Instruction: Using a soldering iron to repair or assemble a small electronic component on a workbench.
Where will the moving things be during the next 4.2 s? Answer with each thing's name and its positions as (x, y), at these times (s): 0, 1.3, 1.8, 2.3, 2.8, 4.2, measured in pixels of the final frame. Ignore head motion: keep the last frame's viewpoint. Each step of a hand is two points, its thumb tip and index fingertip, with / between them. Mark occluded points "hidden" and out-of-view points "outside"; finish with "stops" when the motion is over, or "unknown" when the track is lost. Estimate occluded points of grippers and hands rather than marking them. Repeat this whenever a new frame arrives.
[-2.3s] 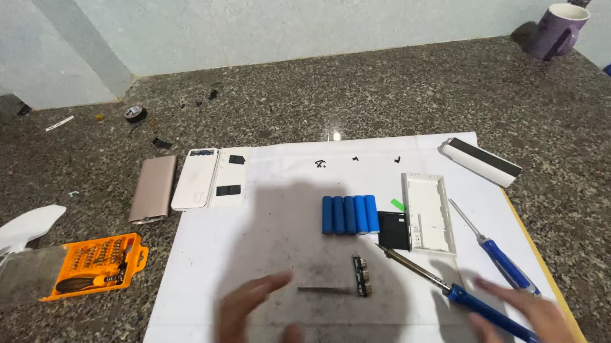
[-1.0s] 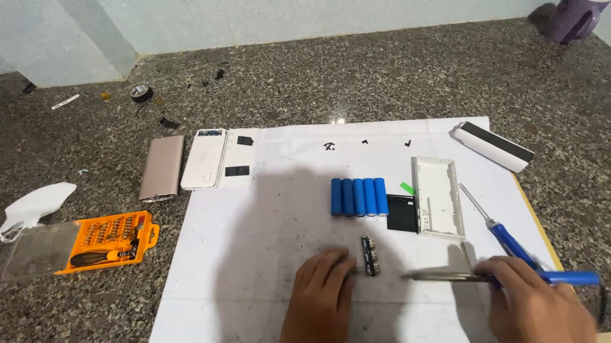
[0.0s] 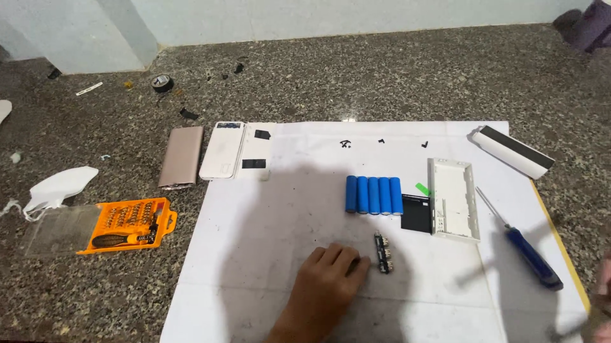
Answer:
left hand: (353, 262)/(364, 260) (357, 266)/(370, 255) (356, 266)/(369, 256) (349, 267)/(369, 257) (353, 269)/(370, 257) (366, 268)/(373, 248)
right hand: (597, 284)/(605, 261) (474, 241)/(488, 245) (467, 244)/(483, 245) stops

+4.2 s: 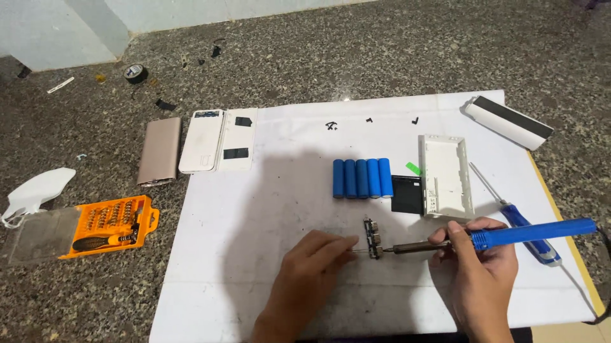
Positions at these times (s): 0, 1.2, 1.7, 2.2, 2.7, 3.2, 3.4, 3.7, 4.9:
left hand: (351, 256)/(356, 236) (368, 255)/(368, 247) stops

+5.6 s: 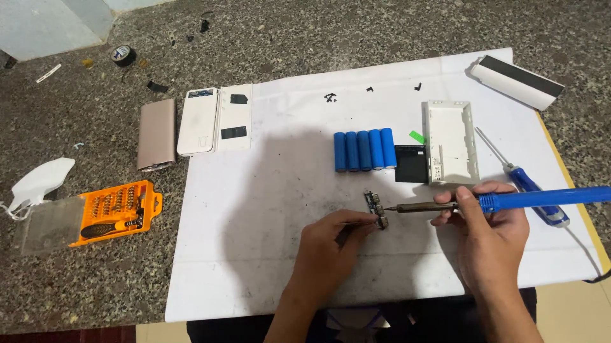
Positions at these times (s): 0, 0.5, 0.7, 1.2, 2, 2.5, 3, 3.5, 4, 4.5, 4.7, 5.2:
metal tweezers: (353, 224) (352, 224) (343, 218) (345, 218) (349, 216) (349, 215) (350, 215) (351, 208) (352, 215) stops
left hand: (371, 227)/(375, 219) (370, 228)/(375, 219) (361, 221)/(363, 211) (363, 220)/(365, 207) (364, 219)/(369, 209) (364, 219)/(372, 208) (366, 218)/(372, 208) (364, 212)/(375, 206) (367, 216)/(375, 210) (361, 221)/(375, 210) (365, 219)/(374, 209) (366, 219)/(375, 210)

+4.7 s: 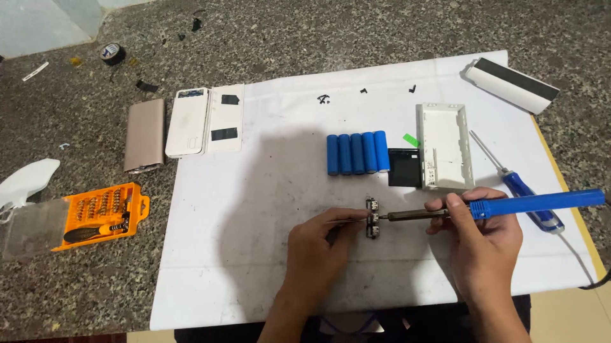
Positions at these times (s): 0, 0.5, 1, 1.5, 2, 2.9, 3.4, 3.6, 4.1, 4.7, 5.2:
metal tweezers: (344, 221) (343, 221) (343, 222) (343, 223) (344, 222) (343, 224) (343, 223) (343, 224) (343, 225) (339, 221) (330, 230)
left hand: (357, 224)/(367, 214) (358, 225)/(367, 215) (360, 225)/(367, 216) (360, 224)/(366, 218) (361, 224)/(366, 214) (360, 224)/(367, 215) (359, 226)/(366, 215) (360, 225)/(367, 215) (360, 226)/(367, 215) (366, 235)/(355, 204) (206, 155)/(179, 124)

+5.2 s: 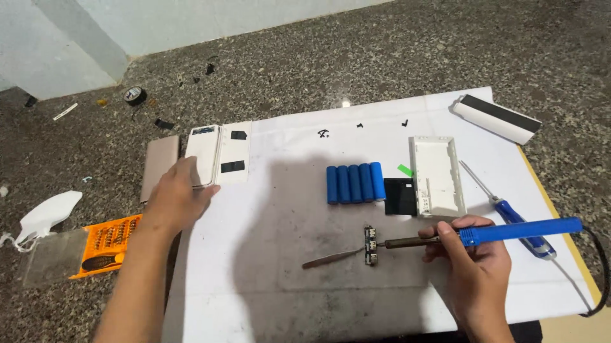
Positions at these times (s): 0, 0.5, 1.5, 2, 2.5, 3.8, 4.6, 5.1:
metal tweezers: (332, 258) (332, 258) (332, 258) (332, 258) (332, 258) (340, 243) stops

